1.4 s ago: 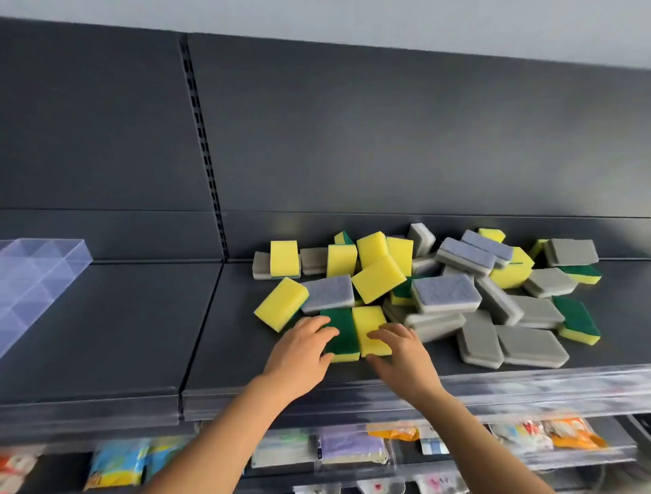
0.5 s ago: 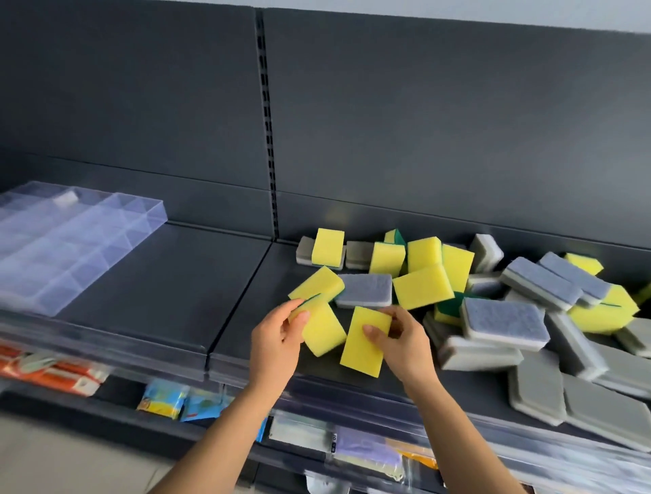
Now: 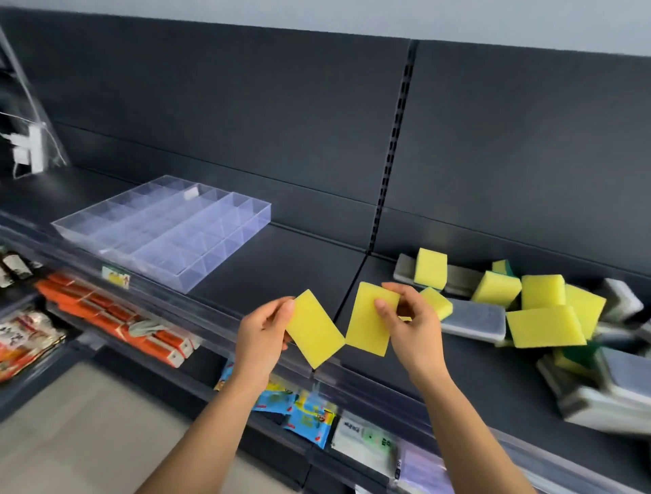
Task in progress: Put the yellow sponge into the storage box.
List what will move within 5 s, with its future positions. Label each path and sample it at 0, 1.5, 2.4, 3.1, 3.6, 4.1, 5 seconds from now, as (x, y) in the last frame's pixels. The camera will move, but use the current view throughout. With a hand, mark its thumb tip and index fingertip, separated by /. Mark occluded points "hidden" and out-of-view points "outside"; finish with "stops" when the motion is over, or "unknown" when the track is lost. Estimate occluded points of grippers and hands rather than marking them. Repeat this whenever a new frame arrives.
yellow sponge with green pad: (314, 329) (136, 198) (164, 173) (179, 191) (183, 192) (179, 182) (179, 182)
yellow sponge with green pad: (372, 319) (154, 182) (180, 181) (186, 188) stops
left hand: (287, 301)/(296, 300) (112, 174)/(118, 170) (145, 153)/(152, 146) (158, 173)/(161, 169) (159, 175)/(164, 168) (158, 178)/(164, 170) (249, 262)/(264, 252)
right hand: (378, 299)/(380, 288) (153, 170)/(151, 161) (179, 177)/(179, 170) (184, 182)/(187, 177) (180, 183)/(185, 173) (186, 194)/(199, 183) (277, 307)/(295, 297)

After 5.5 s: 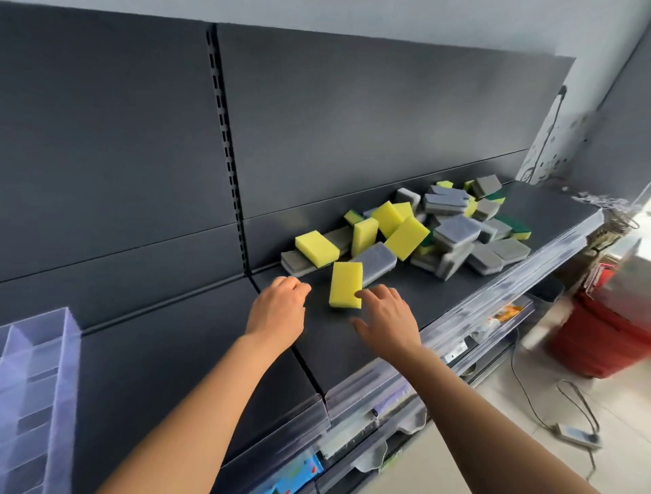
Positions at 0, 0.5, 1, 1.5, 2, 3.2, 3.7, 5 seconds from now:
yellow sponge with green pad: (317, 247) (320, 243) (327, 270) (309, 318) (188, 481) outside outside outside
yellow sponge with green pad: (346, 284) (347, 283) (361, 277) (346, 294) (229, 399) outside outside outside
left hand: (302, 300)/(308, 284) (330, 258)/(321, 246) (327, 261)/(317, 247) (291, 304)/(293, 287) (160, 456)/(156, 436) outside outside outside
right hand: (350, 317)/(355, 290) (342, 294)/(354, 256) (362, 270)/(363, 255) (349, 279)/(347, 267) (228, 375)/(221, 366) outside outside outside

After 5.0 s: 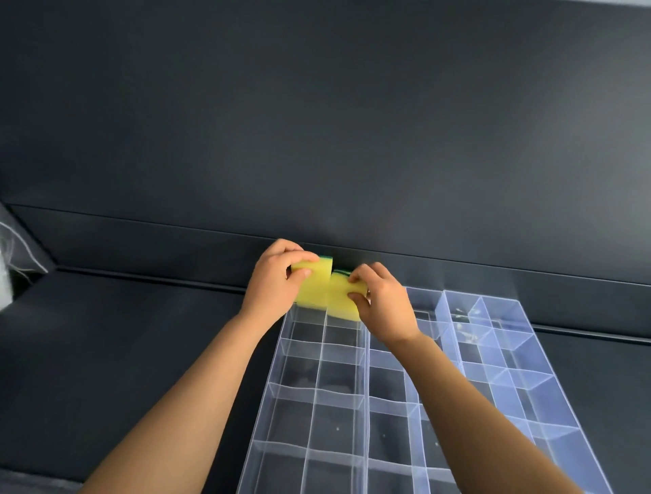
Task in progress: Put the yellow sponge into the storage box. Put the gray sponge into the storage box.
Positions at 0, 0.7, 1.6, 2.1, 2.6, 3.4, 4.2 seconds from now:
yellow sponge with green pad: (313, 283) (314, 301) (306, 297) stops
left hand: (304, 270)/(317, 257) (307, 294)/(315, 283) (428, 357)/(439, 328) outside outside outside outside
right hand: (352, 291)/(350, 279) (351, 295)/(352, 279) (514, 397)/(529, 358) outside outside outside outside

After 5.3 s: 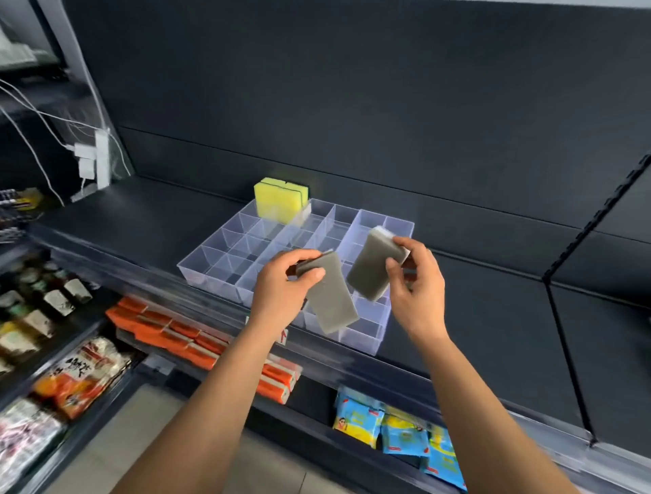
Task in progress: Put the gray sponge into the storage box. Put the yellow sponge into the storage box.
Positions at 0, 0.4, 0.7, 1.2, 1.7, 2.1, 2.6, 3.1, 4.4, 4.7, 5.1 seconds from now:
gray sponge: (330, 291) (307, 234) (309, 206) (315, 186) (322, 199) (323, 203) (320, 197) stops
gray sponge: (375, 265) (349, 214) (348, 199) (342, 202) (343, 210) stops
left hand: (319, 269)/(322, 251) (301, 216)/(304, 199) (305, 190)/(307, 178) (310, 180)/(317, 170) (314, 191)/(323, 185) (314, 196)/(323, 190) (324, 207)/(331, 195) (421, 261)/(431, 250) outside outside outside
right hand: (392, 261)/(391, 241) (361, 212)/(360, 196) (360, 196)/(353, 181) (353, 200)/(345, 187) (353, 205)/(349, 197) (352, 206)/(349, 196) (360, 222)/(369, 204) (476, 302)/(493, 280) outside outside outside

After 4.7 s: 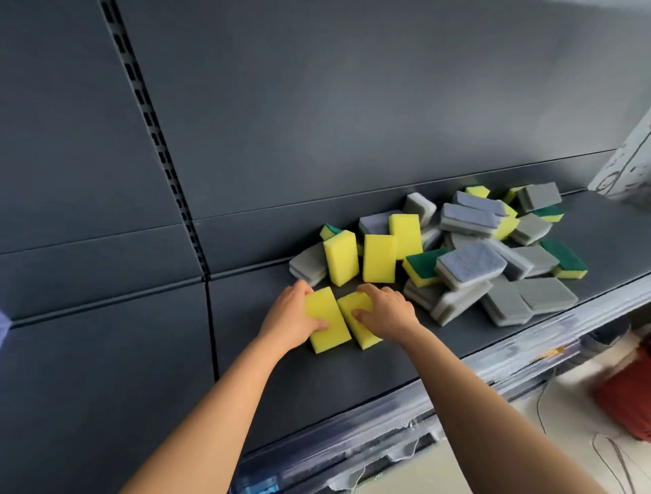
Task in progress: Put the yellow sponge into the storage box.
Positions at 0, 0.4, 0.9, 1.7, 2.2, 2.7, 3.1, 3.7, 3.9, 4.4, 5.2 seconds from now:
yellow sponge with green pad: (325, 320) (298, 359) outside hidden outside outside outside outside outside outside outside
yellow sponge with green pad: (361, 319) (351, 342) (170, 463) outside outside outside outside outside outside outside outside
left hand: (329, 322)/(312, 295) (282, 340)/(280, 321) (64, 493)/(64, 463) unknown
right hand: (352, 309)/(360, 285) (337, 323)/(349, 305) (182, 410)/(188, 391) outside outside outside outside outside outside outside outside/(7, 463)

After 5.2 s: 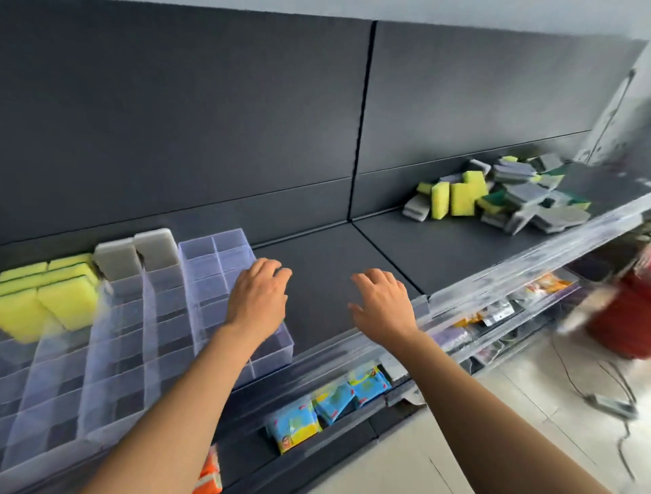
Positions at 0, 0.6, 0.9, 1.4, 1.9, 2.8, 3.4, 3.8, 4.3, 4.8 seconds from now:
yellow sponge with green pad: (440, 200) (440, 200) (440, 200) (440, 200) (443, 204) (402, 245) (304, 354) (211, 382) (61, 359) (1, 344)
yellow sponge with green pad: (462, 200) (462, 200) (462, 200) (462, 200) (462, 205) (422, 221) (323, 307) (239, 327) (101, 310) (67, 307)
left hand: (284, 291)/(286, 268) (426, 261)/(428, 246) (447, 232)/(448, 217) (446, 204)/(441, 183) (445, 195)/(439, 186) (392, 238)/(396, 222) (287, 348)/(280, 330) (182, 379)/(173, 358) (11, 351)/(19, 328) outside
right hand: (349, 302)/(352, 274) (469, 282)/(473, 261) (485, 252)/(489, 233) (475, 211)/(481, 192) (461, 202)/(462, 186) (420, 214)/(416, 204) (316, 298)/(309, 284) (228, 318)/(217, 302) (86, 295)/(78, 278) (47, 293)/(47, 278)

